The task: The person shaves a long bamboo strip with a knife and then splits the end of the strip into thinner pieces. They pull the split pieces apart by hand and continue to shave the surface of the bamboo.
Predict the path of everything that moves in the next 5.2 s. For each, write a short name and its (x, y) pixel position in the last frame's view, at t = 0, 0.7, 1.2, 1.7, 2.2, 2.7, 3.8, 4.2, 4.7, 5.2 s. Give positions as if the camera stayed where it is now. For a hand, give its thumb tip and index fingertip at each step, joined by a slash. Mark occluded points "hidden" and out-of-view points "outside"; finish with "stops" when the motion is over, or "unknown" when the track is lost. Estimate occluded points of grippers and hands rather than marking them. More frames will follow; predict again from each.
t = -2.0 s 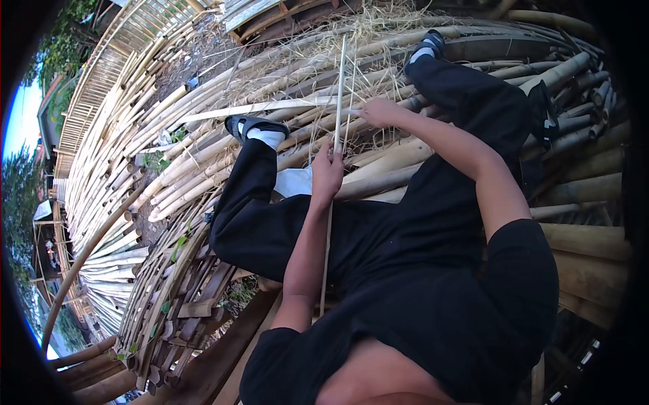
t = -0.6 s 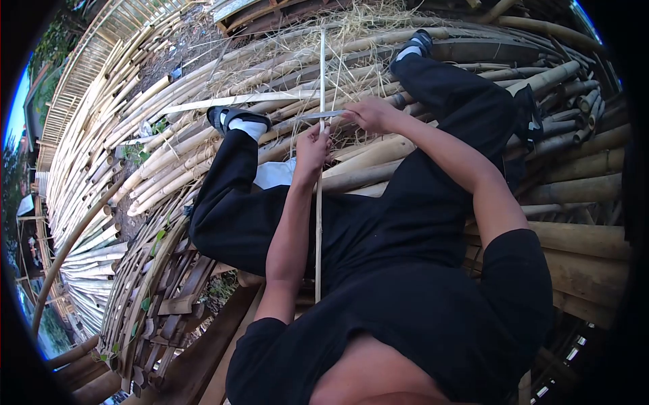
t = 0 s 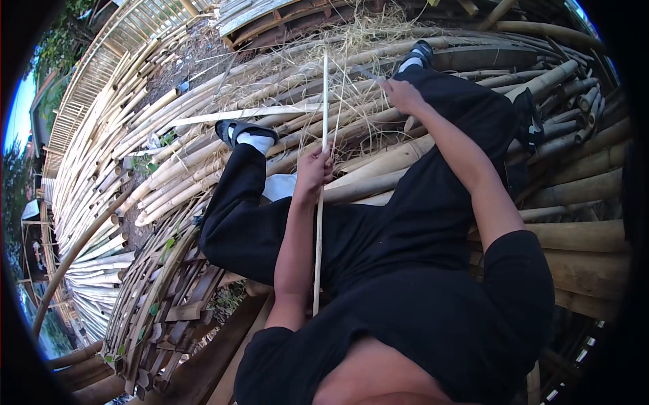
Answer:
long thin bamboo strip: (322, 174) (324, 171) (322, 177) (328, 182) (321, 177) (334, 184) (335, 179) (340, 181) (331, 187) (329, 193)
knife with black handle: (378, 80) (380, 79) (339, 133) (369, 93) (343, 123) (382, 81) (339, 119) (364, 90) (354, 101) (347, 125)
left hand: (328, 146)/(334, 142) (328, 152)/(336, 147) (330, 145)/(336, 139) (336, 152)/(342, 148) (327, 150)/(334, 145) (342, 163)/(349, 159) (334, 136)/(341, 139) (340, 138)/(348, 140) (336, 137)/(342, 137) (333, 142)/(338, 144)
right hand: (383, 81)/(389, 88) (386, 82)/(388, 85) (344, 132)/(354, 135) (373, 91)/(381, 96) (349, 123)/(358, 126) (387, 78)/(392, 85) (344, 122)/(354, 122) (368, 87)/(373, 89) (359, 101)/(365, 104) (353, 124)/(361, 126)

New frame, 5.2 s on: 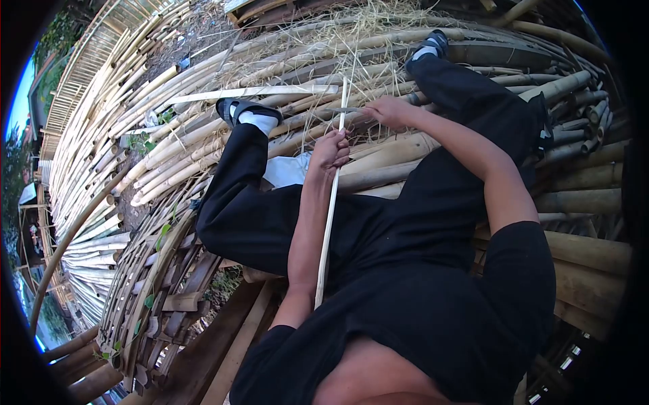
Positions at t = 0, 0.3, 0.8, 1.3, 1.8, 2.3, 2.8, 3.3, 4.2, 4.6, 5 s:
long thin bamboo strip: (336, 180) (335, 182) (334, 182) (329, 181) (330, 187) (328, 182) (321, 180) (307, 136) (340, 135) (342, 140) (334, 147)
knife with black handle: (358, 110) (406, 73) (348, 114) (398, 69) (365, 93) (347, 110) (402, 64) (356, 114) (368, 101) (359, 103) (344, 129)
left hand: (342, 128)/(347, 129) (341, 130)/(345, 135) (342, 129)/(348, 131) (336, 131)/(344, 130) (346, 137)/(348, 142) (340, 131)/(342, 134) (332, 129)/(339, 130) (314, 63)/(321, 61) (347, 138)/(349, 145) (346, 150)/(350, 160) (337, 148)/(341, 157)
right hand: (364, 110)/(372, 112) (406, 69)/(412, 77) (359, 112)/(369, 115) (400, 71)/(404, 77) (373, 94)/(381, 96) (355, 106)/(363, 108) (404, 63)/(410, 70) (339, 123)/(342, 139) (347, 98)/(348, 106) (343, 109)/(348, 118) (350, 130)/(361, 133)

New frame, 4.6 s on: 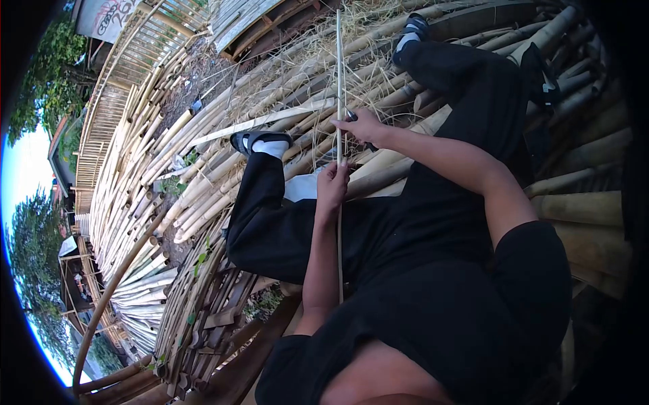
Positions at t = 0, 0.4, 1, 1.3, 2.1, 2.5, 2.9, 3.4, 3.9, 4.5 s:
knife with black handle: (348, 111) (338, 140) (342, 158) (349, 128) (341, 153) (343, 129) (389, 59) (337, 141) (368, 72) (347, 92)
left hand: (345, 159)/(351, 167) (338, 158)/(345, 166) (340, 160)/(341, 167) (341, 161)/(343, 172) (336, 159)/(343, 165) (335, 157)/(341, 163) (338, 169)/(344, 170) (333, 157)/(337, 152) (342, 170)/(345, 167) (342, 157)/(350, 153)
right hand: (334, 121)/(342, 128) (342, 140)/(356, 139) (346, 158)/(358, 158) (357, 127)/(364, 127) (346, 151)/(363, 152) (348, 128)/(360, 125) (388, 59)/(399, 65) (342, 137)/(356, 137) (368, 72)/(377, 73) (333, 96)/(346, 103)

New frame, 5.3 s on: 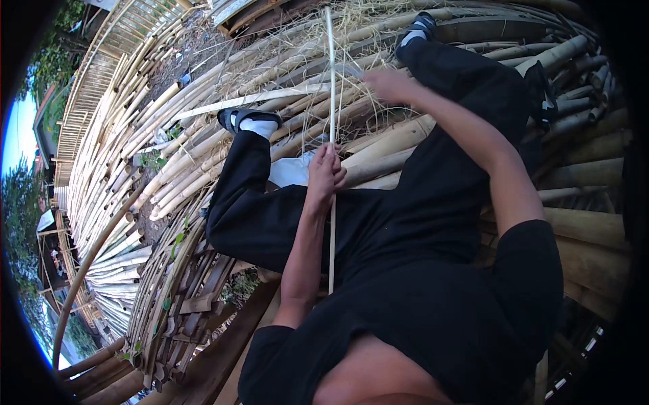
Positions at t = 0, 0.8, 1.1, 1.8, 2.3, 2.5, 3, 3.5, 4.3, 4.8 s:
long thin bamboo strip: (333, 140) (340, 131) (330, 141) (328, 139) (328, 140) (326, 143) (326, 144) (329, 149) (336, 159) (330, 165)
knife with black handle: (359, 74) (352, 96) (340, 127) (344, 123) (344, 111) (344, 106) (388, 47) (346, 119) (389, 51) (385, 55)
left hand: (331, 145)/(340, 148) (341, 132)/(350, 135) (331, 132)/(341, 137) (332, 133)/(340, 136) (330, 130)/(337, 136) (328, 127)/(335, 133) (327, 133)/(337, 134) (330, 136)/(333, 137) (337, 164)/(344, 166) (332, 171)/(340, 171)
right hand: (368, 79)/(368, 78) (340, 97)/(352, 105) (348, 131)/(354, 127) (357, 125)/(361, 120) (358, 109)/(365, 104) (356, 103)/(363, 99) (391, 45)/(397, 51) (356, 117)/(366, 115) (392, 46)/(403, 50) (386, 54)/(394, 62)

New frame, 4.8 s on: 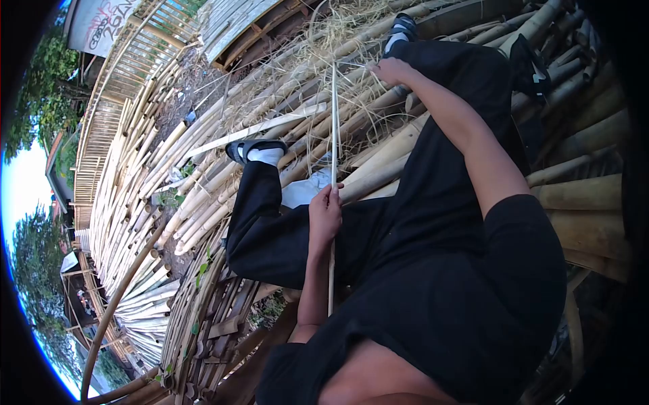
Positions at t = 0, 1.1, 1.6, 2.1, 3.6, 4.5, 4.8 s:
long thin bamboo strip: (334, 182) (335, 174) (320, 157) (327, 151) (350, 155) (349, 188) (348, 189)
knife with black handle: (369, 66) (348, 80) (366, 73) (392, 75) (350, 66) (354, 70) (353, 73)
left hand: (336, 187)/(344, 186) (339, 204)/(346, 201) (327, 180)/(336, 176) (334, 175)/(344, 169) (338, 140)/(324, 121) (268, 210)/(228, 213) (270, 192)/(235, 191)
right hand: (369, 65)/(380, 71) (361, 74)/(364, 71) (364, 72)/(382, 72) (402, 98)/(409, 94) (342, 75)/(350, 82) stops

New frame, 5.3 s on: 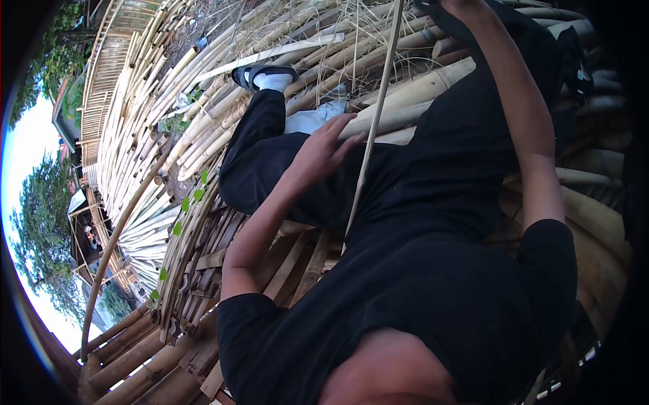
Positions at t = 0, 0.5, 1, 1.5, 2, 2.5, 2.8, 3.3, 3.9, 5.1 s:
long thin bamboo strip: (376, 119) (372, 114) (366, 123) (364, 128) (362, 127) (359, 125) (360, 120) (359, 118) (354, 112) (352, 122)
knife with black handle: (424, 4) (422, 1) (416, 4) (403, 4) (398, 3) (384, 2) outside outside outside (364, 1)
left hand: (359, 137)/(354, 112) (258, 100)/(245, 78) (339, 206)/(356, 181) (235, 128)/(218, 122) (220, 110)/(200, 100) (297, 153)/(300, 127) (162, 96)/(149, 97) (286, 93)/(273, 78) (235, 113)/(231, 124) (220, 115)/(205, 99)
right hand: outside outside outside outside outside outside outside outside/(358, 4) outside/(351, 8) outside/(351, 16)

